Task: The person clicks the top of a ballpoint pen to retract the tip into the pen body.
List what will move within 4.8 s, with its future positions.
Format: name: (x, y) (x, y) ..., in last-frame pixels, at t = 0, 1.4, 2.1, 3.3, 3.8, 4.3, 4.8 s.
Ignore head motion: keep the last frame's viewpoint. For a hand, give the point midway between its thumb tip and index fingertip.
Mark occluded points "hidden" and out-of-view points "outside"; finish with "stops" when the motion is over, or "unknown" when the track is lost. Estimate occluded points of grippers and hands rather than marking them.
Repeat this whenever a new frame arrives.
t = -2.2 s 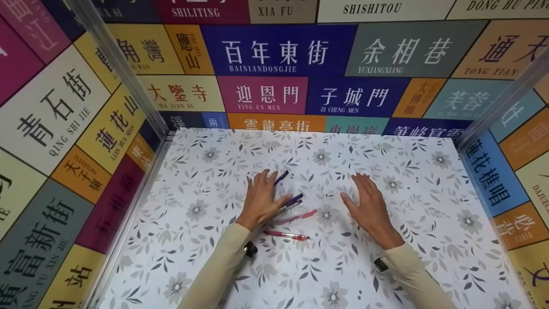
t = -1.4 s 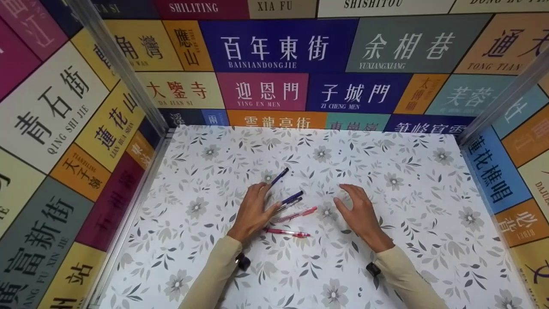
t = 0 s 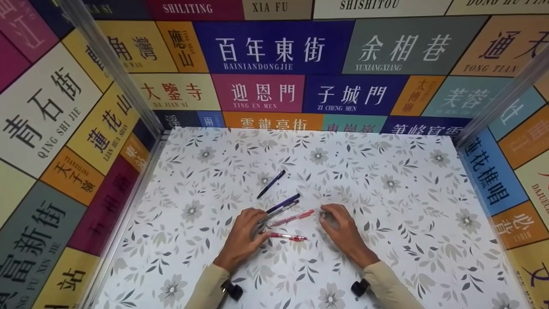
red ballpoint pen: (286, 236) (286, 236) (285, 236) (293, 231) (302, 231) (310, 233) (317, 235)
left hand: (275, 220) (272, 230) (273, 230) (282, 230) (291, 231) (302, 237) (313, 240)
right hand: (326, 209) (310, 231) (308, 233) (315, 226) (325, 223) (332, 219) (336, 214)

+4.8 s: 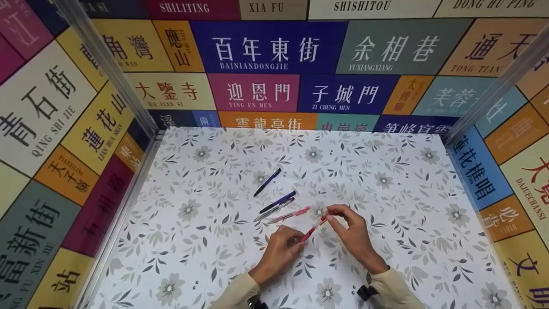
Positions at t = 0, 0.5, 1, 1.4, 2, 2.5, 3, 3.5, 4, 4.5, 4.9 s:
red ballpoint pen: (313, 230) (318, 233) (319, 237) stops
left hand: (310, 236) (320, 246) (326, 250) stops
right hand: (332, 209) (327, 211) (324, 212) (324, 212) stops

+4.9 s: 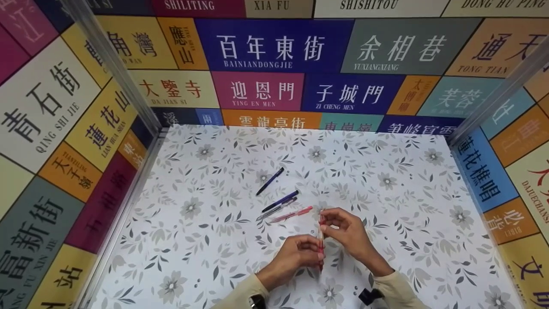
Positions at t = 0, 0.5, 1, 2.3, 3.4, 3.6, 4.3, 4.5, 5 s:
red ballpoint pen: (322, 240) (322, 239) (322, 237) (325, 229) (340, 218) (343, 214) (350, 207) (352, 205) (352, 200)
left hand: (329, 248) (329, 246) (329, 245) (319, 228) (333, 213) (336, 209) (345, 200) (348, 197) (347, 194)
right hand: (326, 217) (327, 215) (330, 213) (341, 223) (357, 215) (360, 212) (367, 204) (369, 202) (369, 198)

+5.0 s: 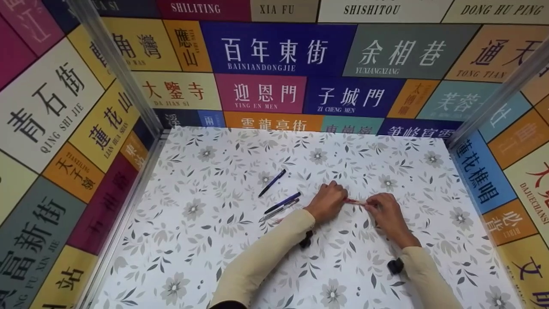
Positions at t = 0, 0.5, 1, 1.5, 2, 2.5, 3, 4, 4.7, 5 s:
left hand: (349, 196) (349, 191) (346, 192) (343, 195) (338, 198) (331, 199) (324, 202) (302, 201) (289, 211) (289, 216)
right hand: (371, 200) (370, 194) (371, 193) (365, 194) (354, 196) (342, 198) (331, 200) (316, 202) stops

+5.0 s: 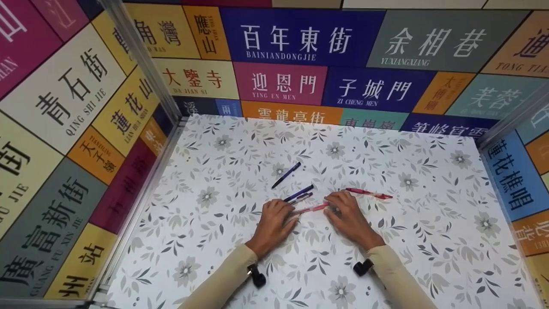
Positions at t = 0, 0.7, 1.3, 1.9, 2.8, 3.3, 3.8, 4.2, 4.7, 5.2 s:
translucent pink ballpoint pen: (310, 209) (309, 210) (310, 211) (319, 211) (334, 213) (342, 214) (346, 217) (348, 219) stops
left hand: (302, 210) (302, 213) (300, 211) (305, 211) (323, 216) (334, 223) (343, 230) (347, 236) stops
right hand: (330, 201) (329, 202) (328, 202) (337, 205) (354, 203) (360, 200) (360, 198) (359, 199) (354, 204) (355, 204)

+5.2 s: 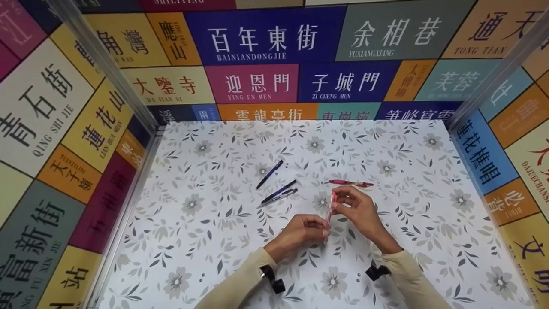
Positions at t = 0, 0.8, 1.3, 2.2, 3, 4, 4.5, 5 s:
translucent pink ballpoint pen: (330, 213) (330, 215) (330, 213) (335, 207) (341, 210) (347, 211) (351, 210) (354, 209)
left hand: (333, 227) (335, 228) (335, 228) (329, 219) (328, 212) (337, 206) (343, 204) (348, 202)
right hand: (337, 195) (337, 195) (337, 195) (347, 194) (353, 205) (364, 209) (369, 207) (374, 205)

